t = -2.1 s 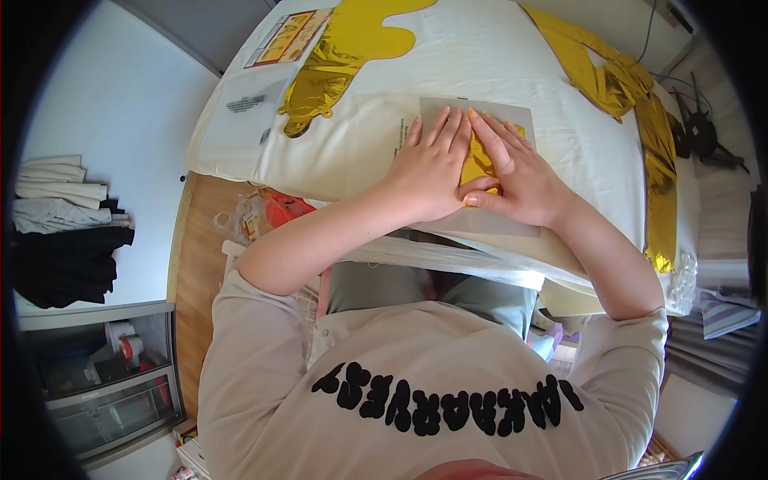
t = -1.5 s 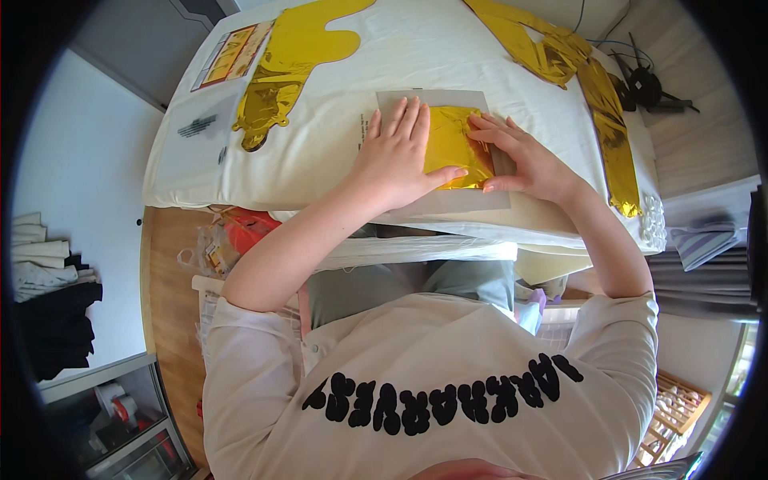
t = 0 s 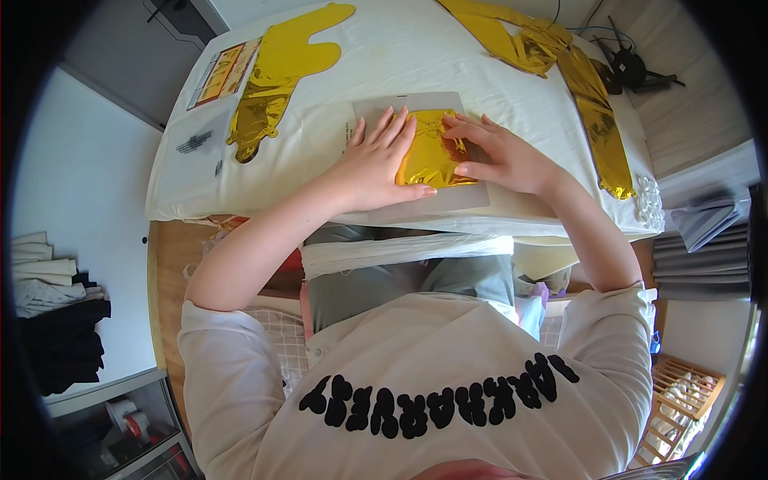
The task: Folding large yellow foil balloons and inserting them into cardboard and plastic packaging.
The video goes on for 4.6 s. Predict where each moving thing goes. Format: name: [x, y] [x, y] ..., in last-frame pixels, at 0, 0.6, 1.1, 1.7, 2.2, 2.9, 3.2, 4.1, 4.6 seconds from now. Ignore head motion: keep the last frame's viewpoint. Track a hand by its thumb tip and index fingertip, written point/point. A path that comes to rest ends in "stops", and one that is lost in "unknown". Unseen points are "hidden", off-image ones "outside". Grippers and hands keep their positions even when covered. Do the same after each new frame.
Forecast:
clear packet with card and folded gold balloon: [420, 151] [410, 153] [403, 158] [395, 157] [397, 185] [399, 170] [414, 208] [423, 213] [421, 208]
left hand: [430, 195]/[408, 118] [437, 183]/[409, 112] [435, 194]/[414, 122] [427, 181]/[414, 118] [408, 242]/[453, 187] [363, 280]/[363, 270] [408, 261]/[419, 260] [421, 273]/[424, 252] [422, 264]/[433, 267]
right hand: [457, 185]/[445, 134] [435, 183]/[424, 133] [452, 192]/[438, 140] [438, 193]/[423, 140] [457, 241]/[451, 195] [459, 231]/[452, 190] [474, 275]/[466, 232] [469, 284]/[464, 238] [467, 273]/[465, 239]

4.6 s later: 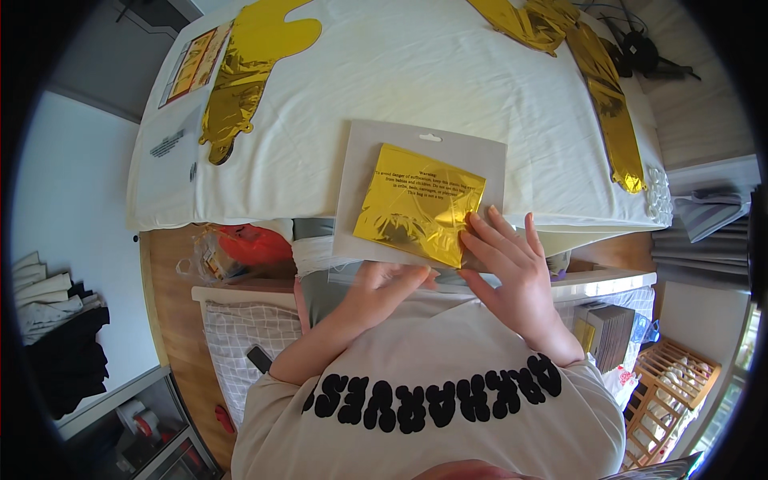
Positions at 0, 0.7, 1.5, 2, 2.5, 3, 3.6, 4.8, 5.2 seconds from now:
clear packet with card and folded gold balloon: [419, 203] [442, 182] [448, 178] [450, 174] [449, 178] [446, 178] [450, 177] hidden hidden
left hand: [422, 266]/[433, 266] [413, 233]/[439, 204] [431, 235]/[453, 205] [429, 223]/[457, 178] [458, 190]/[495, 145] [458, 195]/[489, 148] [461, 212]/[491, 147] unknown
right hand: [470, 274]/[468, 238] [442, 297]/[422, 283] [430, 272]/[441, 225] [433, 268]/[443, 218] unknown

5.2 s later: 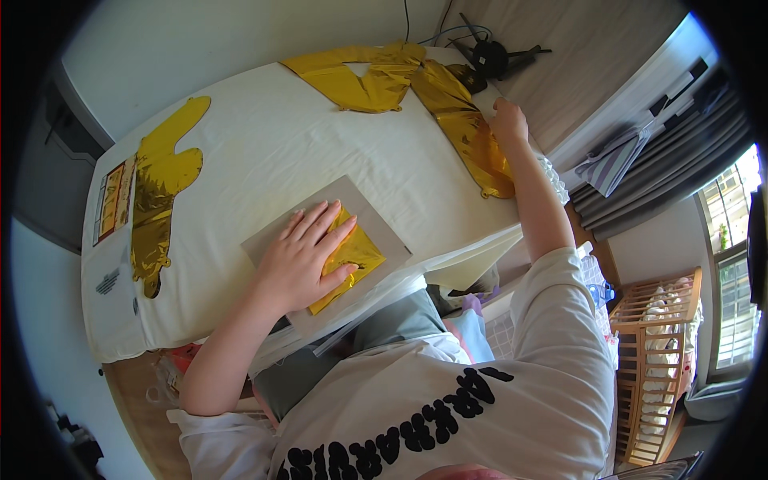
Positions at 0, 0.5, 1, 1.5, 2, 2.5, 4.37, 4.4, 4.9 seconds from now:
thin clear plastic straw: [497, 94] [471, 143] [410, 250] [386, 251] [389, 252] [387, 249] hidden hidden hidden
right hand: [495, 117]/[496, 106] [474, 136]/[469, 121] [443, 283]/[422, 263] [398, 268]/[390, 246] [404, 264]/[399, 248] [408, 265]/[399, 254] [366, 286]/[357, 279] [358, 296]/[348, 289] [327, 348]/[318, 341]

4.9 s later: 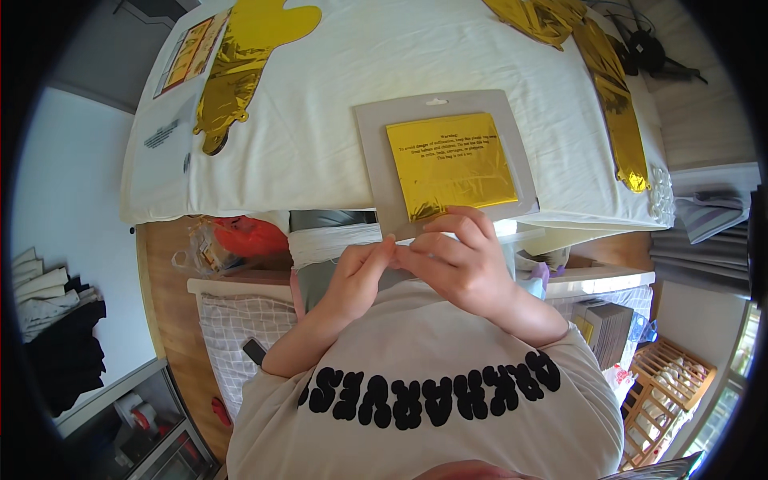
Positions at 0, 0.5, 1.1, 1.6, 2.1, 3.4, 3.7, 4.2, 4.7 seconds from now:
clear packet with card and folded gold balloon: [450, 164] [453, 165] [452, 165] [457, 173] [448, 179] [447, 179] [446, 176] [445, 184] [443, 189]
thin clear adhesive backing strip: hidden hidden [414, 243] [446, 282] [612, 259] hidden hidden hidden hidden
left hand: [388, 240]/[415, 261] [389, 238]/[413, 256] [386, 238]/[411, 263] [391, 240]/[421, 273] [364, 258]/[389, 260] [372, 241]/[378, 229] [365, 229]/[369, 222] [362, 232]/[359, 238] [356, 227]/[347, 236]
right hand: [410, 266]/[406, 255] [419, 274]/[408, 262] [418, 273]/[407, 260] [443, 304]/[453, 299] [688, 279]/[681, 273] [514, 247]/[519, 246] [520, 237]/[521, 241] [514, 243]/[524, 249] [513, 241]/[510, 230]

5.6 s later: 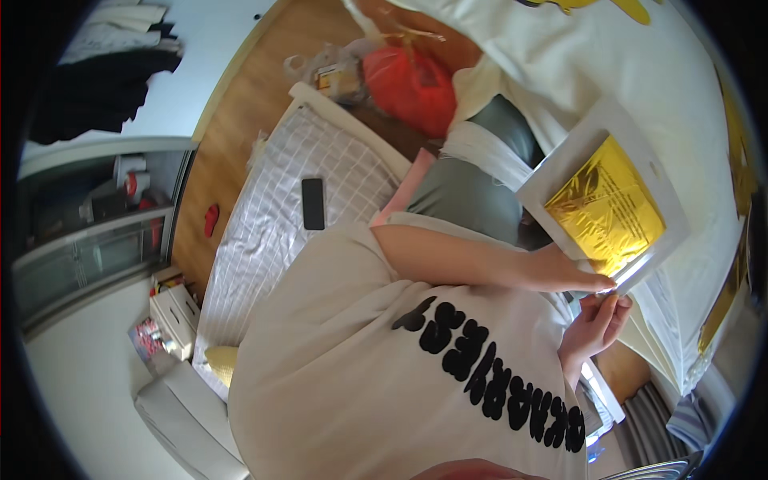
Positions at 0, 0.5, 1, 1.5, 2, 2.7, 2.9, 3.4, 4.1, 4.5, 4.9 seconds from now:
clear packet with card and folded gold balloon: [606, 204] [595, 222] [590, 268] [572, 275] [577, 273] [599, 337] [605, 393] [576, 441] [571, 423] hidden hidden
thin clear plastic straw: [636, 264] [625, 292] hidden hidden hidden hidden hidden hidden hidden hidden hidden
left hand: [602, 285]/[614, 265] [514, 179]/[545, 173] [584, 223]/[590, 189] [585, 227]/[582, 221] [591, 216]/[592, 218] [589, 318]/[629, 287] [596, 313]/[631, 283] [577, 282]/[606, 269] [564, 276]/[594, 265] [560, 273]/[587, 266] [546, 280]/[553, 269]
right hand: [615, 298]/[614, 294] [599, 310]/[604, 307] [602, 341]/[602, 341] [607, 294]/[607, 280] [627, 278]/[619, 270] [593, 354]/[607, 344] [597, 424]/[604, 421] [575, 454]/[578, 454] [564, 420]/[565, 420] [584, 412]/[585, 414] [575, 294]/[591, 271]

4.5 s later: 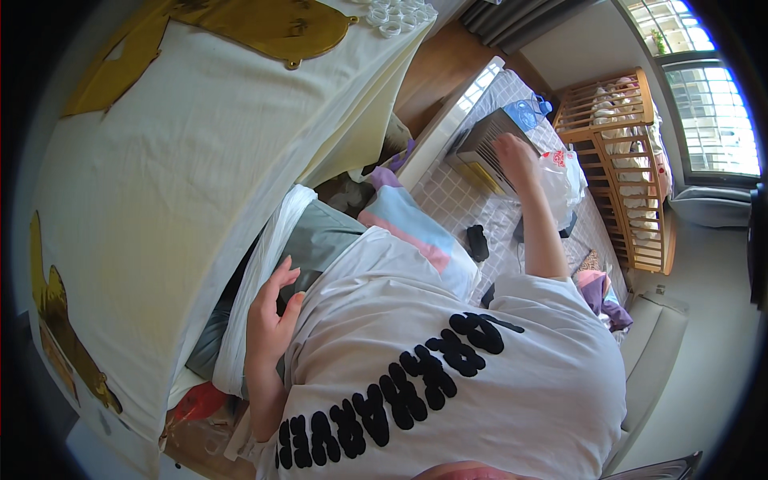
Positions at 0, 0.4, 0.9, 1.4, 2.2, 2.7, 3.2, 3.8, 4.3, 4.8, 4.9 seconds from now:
left hand: [300, 296]/[287, 259] [314, 306]/[303, 293] [227, 413]/[222, 402] [205, 420]/[200, 408] [209, 407]/[212, 407] [208, 406]/[212, 408] [202, 406]/[207, 408] [209, 402]/[213, 403] [219, 449]/[211, 449] outside outside
right hand: [494, 145]/[497, 140] [297, 341]/[264, 336] [226, 398]/[215, 400] [207, 402]/[200, 401] [198, 406]/[187, 401] [202, 396]/[188, 403] [198, 400]/[177, 395] [214, 396]/[185, 396] [225, 397]/[194, 407] [135, 75]/[133, 67] [128, 76]/[128, 70]

